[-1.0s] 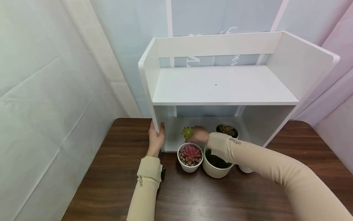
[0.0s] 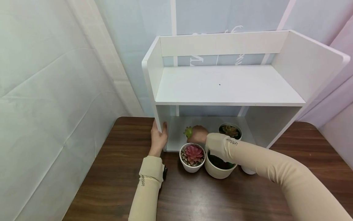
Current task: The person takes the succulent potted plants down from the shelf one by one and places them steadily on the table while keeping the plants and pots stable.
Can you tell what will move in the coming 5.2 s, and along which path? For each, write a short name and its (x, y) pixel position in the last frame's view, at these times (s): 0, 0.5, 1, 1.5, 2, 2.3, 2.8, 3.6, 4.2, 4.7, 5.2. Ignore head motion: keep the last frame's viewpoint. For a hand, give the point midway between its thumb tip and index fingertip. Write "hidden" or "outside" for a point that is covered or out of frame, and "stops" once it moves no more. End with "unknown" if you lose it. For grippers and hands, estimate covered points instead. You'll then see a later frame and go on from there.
yellow-green succulent in small square white pot: (189, 133) (190, 132) (193, 130) (195, 130) (198, 133) (200, 136) (204, 142) (210, 150) (212, 160) (210, 170) (207, 179)
right hand: (195, 141) (197, 140) (199, 138) (200, 137) (203, 137) (205, 138) (209, 145) (215, 154) (217, 164) (216, 174) (212, 183)

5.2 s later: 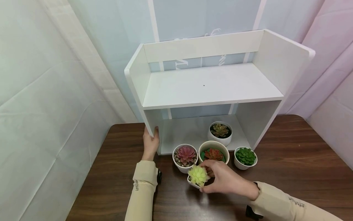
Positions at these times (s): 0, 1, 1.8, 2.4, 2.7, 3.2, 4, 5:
yellow-green succulent in small square white pot: (197, 177) (193, 188) stops
right hand: (203, 181) (197, 192) (197, 194) (196, 195) (196, 195) (200, 192) (216, 187) (231, 145)

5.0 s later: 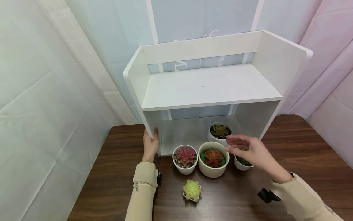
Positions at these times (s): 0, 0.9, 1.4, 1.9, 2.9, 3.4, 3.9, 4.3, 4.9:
pink-tipped green succulent in round white pot: (220, 134) (220, 134) (220, 134) (219, 133) (220, 133) (222, 132) (225, 131) (227, 131) (231, 130)
right hand: (230, 145) (234, 134) (232, 133) (227, 134) (226, 135) (228, 133) (231, 132) (234, 131) (239, 130)

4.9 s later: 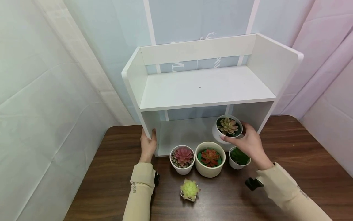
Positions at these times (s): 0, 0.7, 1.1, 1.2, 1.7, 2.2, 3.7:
pink-tipped green succulent in round white pot: (227, 130) (233, 136) (238, 146) (239, 149) (244, 164) (241, 180) hidden
right hand: (235, 130) (241, 137) (248, 149) (249, 151) (253, 167) (249, 183) unknown

